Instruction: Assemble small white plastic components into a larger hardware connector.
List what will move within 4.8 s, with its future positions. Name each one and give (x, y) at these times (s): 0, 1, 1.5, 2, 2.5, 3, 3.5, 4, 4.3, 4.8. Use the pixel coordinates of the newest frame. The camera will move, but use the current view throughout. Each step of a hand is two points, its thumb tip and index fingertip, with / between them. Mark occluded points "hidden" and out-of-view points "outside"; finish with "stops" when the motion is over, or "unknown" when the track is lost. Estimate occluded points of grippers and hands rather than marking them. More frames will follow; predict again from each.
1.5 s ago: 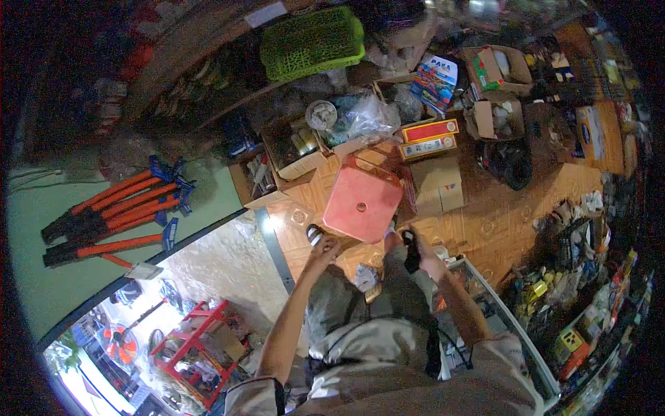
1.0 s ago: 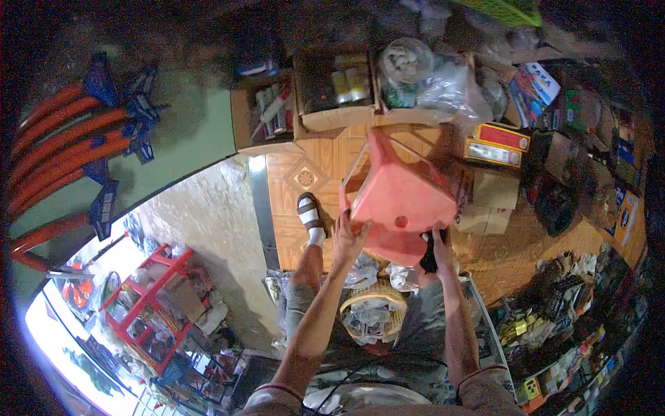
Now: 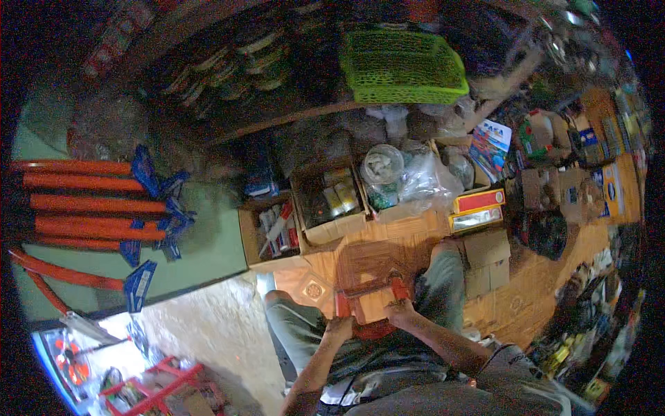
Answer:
black cloth: (412, 313) (393, 278) (400, 171) (392, 188) (378, 216) (365, 230) (371, 216) (352, 227) (358, 224) (361, 233)
small white plastic component: hidden hidden hidden hidden (355, 213) (351, 234) (354, 229) (339, 226) (344, 228) (352, 231)
left hand: (348, 327)/(349, 322) (349, 324)/(345, 317) (345, 267)/(342, 253) (348, 263)/(344, 253) (349, 233)/(351, 223) (358, 241)/(353, 224) (354, 232)/(349, 211) (341, 233)/(338, 213) (340, 230)/(341, 214) (350, 232)/(348, 225)
right hand: (398, 308)/(396, 306) (380, 273)/(380, 263) (393, 165)/(383, 158) (386, 162)/(383, 159) (363, 224)/(366, 208) (354, 214)/(356, 215) (364, 194)/(365, 200) (350, 204)/(355, 211) (351, 204)/(353, 214) (357, 201)/(359, 206)

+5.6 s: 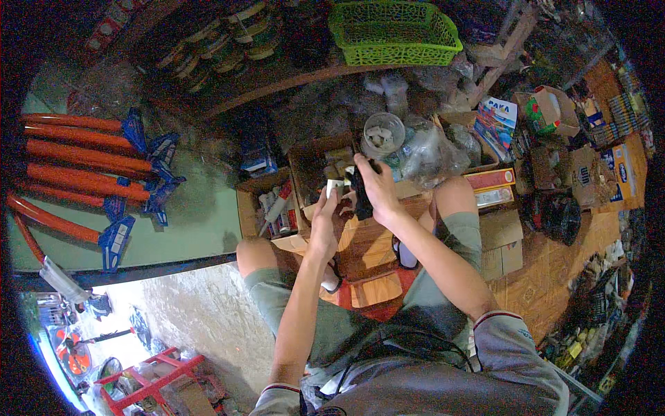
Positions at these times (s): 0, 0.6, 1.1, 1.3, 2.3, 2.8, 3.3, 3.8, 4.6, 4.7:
black cloth: (361, 194) (347, 181) (353, 190) (357, 191) (359, 195) (347, 202) (350, 197) (348, 193) (353, 180) (351, 179)
small white plastic component: (335, 188) (339, 194) (318, 186) (338, 190) (344, 193) (336, 189) (337, 187) (339, 191) (343, 199) (343, 198)
left hand: (330, 192)/(338, 182) (326, 197)/(329, 188) (310, 190)/(320, 181) (332, 195)/(335, 191) (343, 194)/(340, 186) (335, 193)/(338, 188) (330, 189)/(336, 189) (343, 197)/(342, 186) (348, 210)/(335, 196) (350, 208)/(338, 194)
right hand: (357, 157)/(354, 168) (335, 174)/(345, 176) (345, 166)/(351, 172) (347, 162)/(354, 172) (354, 164)/(356, 177) (347, 170)/(352, 181) (341, 170)/(346, 178) (343, 169)/(348, 181) (341, 169)/(353, 176) (342, 166)/(352, 176)

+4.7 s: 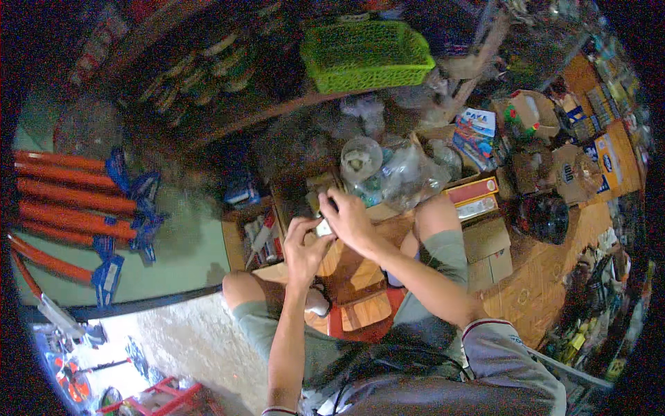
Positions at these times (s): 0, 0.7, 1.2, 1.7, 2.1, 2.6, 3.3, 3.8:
black cloth: (329, 208) hidden hidden hidden hidden (320, 195) (319, 225) (330, 230)
small white plastic component: (323, 227) (303, 182) hidden hidden hidden hidden hidden hidden
small white plastic component: hidden hidden hidden hidden hidden (306, 166) (305, 218) (315, 211)
left hand: (331, 236)/(319, 223) (304, 189)/(297, 175) (328, 56)/(321, 43) (349, 171)/(352, 165) (345, 176)/(348, 169) (302, 165)/(304, 157) (308, 220)/(310, 215) (312, 213)/(315, 209)
right hand: (320, 196)/(331, 205) (310, 239)/(315, 238) (310, 232)/(317, 230) (304, 262)/(301, 253) (302, 254)/(301, 246) (316, 200)/(323, 200) (317, 195)/(324, 205) (323, 191)/(327, 202)

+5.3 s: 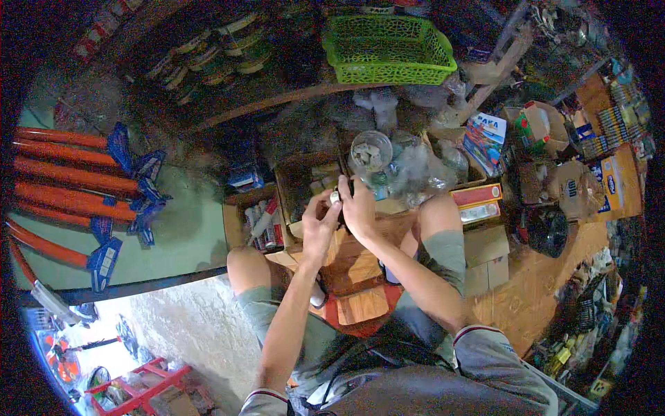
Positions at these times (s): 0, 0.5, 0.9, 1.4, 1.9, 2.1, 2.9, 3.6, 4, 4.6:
black cloth: (345, 200) (344, 200) (332, 214) (345, 202) (340, 204) (342, 208) (350, 223) (345, 208) (323, 218) (332, 212)
left hand: (335, 202)/(333, 194) (334, 197)/(337, 194) (327, 195)/(332, 192) (333, 198)/(341, 195) (327, 198)/(329, 199) (330, 198)/(333, 194) (333, 196)/(332, 190) (337, 199)/(341, 195) (321, 195)/(333, 196) (324, 196)/(331, 198)
right hand: (342, 175)/(349, 182) (338, 177)/(343, 184) (334, 182)/(340, 187) (350, 175)/(353, 182) (340, 178)/(346, 184) (342, 174)/(348, 178) (343, 190)/(336, 193) (345, 179)/(348, 186) (324, 193)/(332, 194) (334, 184)/(340, 189)

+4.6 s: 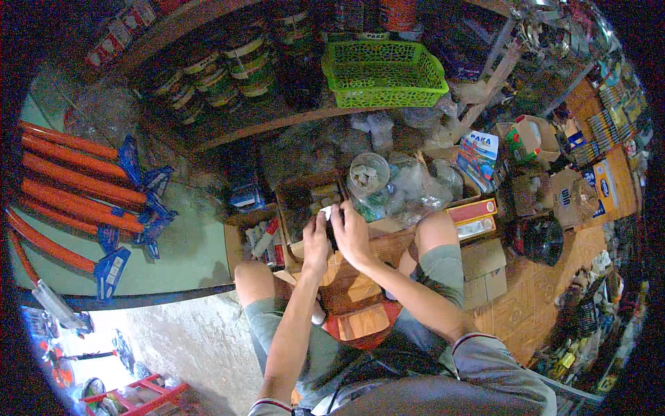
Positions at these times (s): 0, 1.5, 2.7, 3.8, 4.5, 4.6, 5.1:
black cloth: (332, 231) hidden hidden hidden hidden hidden (340, 258)
small white plastic component: (327, 212) (350, 228) (336, 113) (371, 68) stops
left hand: (325, 215)/(332, 218) (356, 239)/(347, 218) (339, 126)/(333, 113) (351, 195)/(354, 187) (351, 194)/(352, 185) (353, 190)/(353, 182) (358, 186)/(361, 178)
right hand: (335, 204)/(340, 209) (344, 205)/(336, 212) (322, 207)/(327, 208) (302, 244)/(301, 234) (312, 253)/(313, 247) (311, 248)/(312, 242) (322, 243)/(327, 236)

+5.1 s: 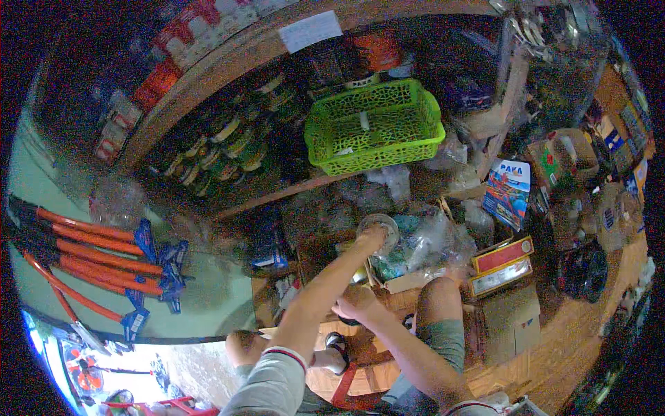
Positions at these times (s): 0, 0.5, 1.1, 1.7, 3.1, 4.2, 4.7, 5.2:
black cloth: (350, 319) (346, 281) (350, 287) (353, 288) (345, 285) (352, 275) (350, 284) (357, 282)
small white plastic component: hidden (326, 285) (340, 271) (337, 274) (336, 266) (344, 268) (338, 268) (346, 266)
left hand: (379, 240)/(383, 231) (325, 287)/(322, 279) (340, 281)/(338, 272) (342, 279)/(342, 263) (336, 272)/(338, 264) (342, 276)/(344, 269) (338, 272)/(339, 271) (343, 271)/(344, 266)
right hand: (332, 305)/(339, 298) (337, 260)/(348, 258) (353, 247)/(350, 260) (352, 253)/(347, 259) (337, 255)/(347, 259) (352, 251)/(360, 255) (352, 249)/(358, 250) (351, 249)/(360, 246)

